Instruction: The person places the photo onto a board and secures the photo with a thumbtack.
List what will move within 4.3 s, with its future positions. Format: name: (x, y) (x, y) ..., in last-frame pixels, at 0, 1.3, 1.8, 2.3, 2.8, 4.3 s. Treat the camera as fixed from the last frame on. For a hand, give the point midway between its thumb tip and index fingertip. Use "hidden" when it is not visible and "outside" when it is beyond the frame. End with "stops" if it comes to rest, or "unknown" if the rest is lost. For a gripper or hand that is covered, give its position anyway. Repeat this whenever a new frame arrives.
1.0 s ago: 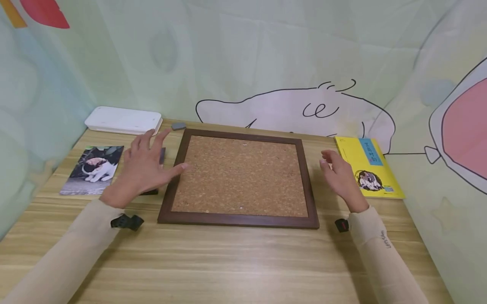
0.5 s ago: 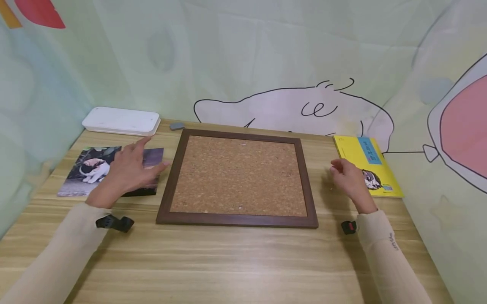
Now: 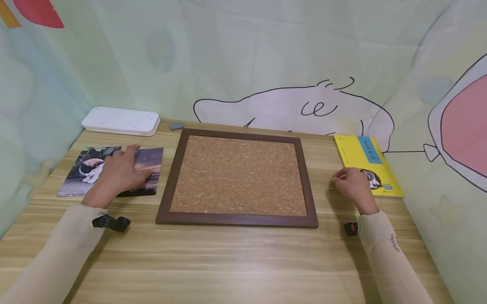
sunset pier photo: (145, 171) (141, 171) (141, 163) (160, 161) (185, 160) (218, 171)
small thumbtack: (331, 181) (323, 172) (315, 167) (304, 163) (290, 157) (243, 153)
left hand: (138, 157) (123, 151) (122, 141) (144, 139) (171, 140) (202, 155)
right hand: (323, 179) (314, 171) (307, 167) (295, 163) (281, 156) (236, 155)

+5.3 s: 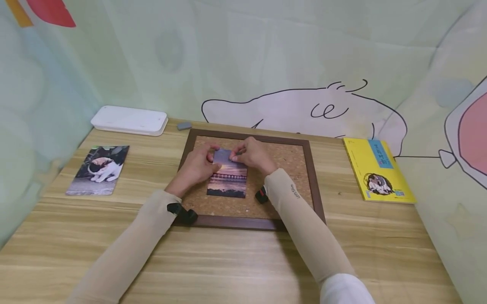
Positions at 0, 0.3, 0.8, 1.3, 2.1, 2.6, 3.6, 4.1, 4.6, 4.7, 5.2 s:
left hand: (211, 156) (211, 156) (212, 156) (212, 157) (211, 157) (208, 155) (165, 153) (129, 154) (108, 153) (105, 153) (92, 155)
right hand: (224, 158) (225, 158) (224, 157) (223, 156) (224, 157) (243, 156) (297, 168) (315, 171) (322, 176) (324, 176) (330, 182)

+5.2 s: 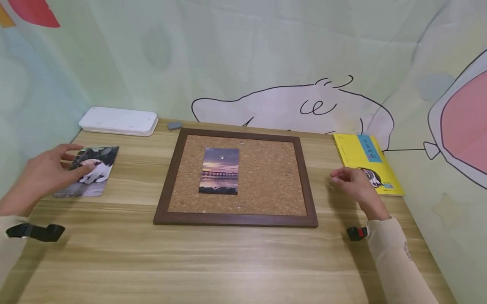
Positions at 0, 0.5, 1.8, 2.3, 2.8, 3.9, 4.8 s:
cat photo: (91, 171) (92, 171) (99, 168) (109, 166) (129, 161) (174, 157) (215, 155)
small thumbtack: (331, 187) (331, 187) (330, 188) (329, 187) (327, 182) (320, 179) (317, 172)
left hand: (80, 156) (74, 166) (74, 161) (90, 155) (109, 153) (152, 151) (193, 147)
right hand: (321, 178) (320, 185) (320, 187) (319, 185) (318, 181) (310, 178) (306, 169)

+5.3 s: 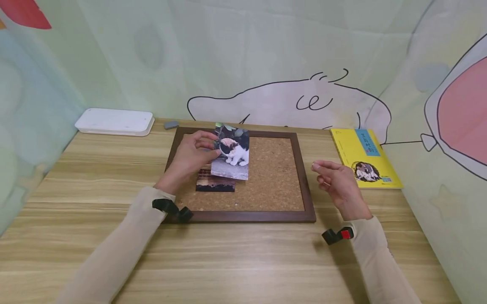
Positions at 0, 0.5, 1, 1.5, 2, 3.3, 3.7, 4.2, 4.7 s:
cat photo: (231, 152) (246, 158) (260, 166) stops
small thumbtack: (313, 165) (312, 164) (310, 165) (310, 164) (288, 164) (263, 154) (261, 154) stops
left hand: (210, 146) (226, 152) (240, 160) (241, 166) stops
right hand: (303, 163) (301, 163) (300, 163) (299, 163) (278, 164) (254, 153) stops

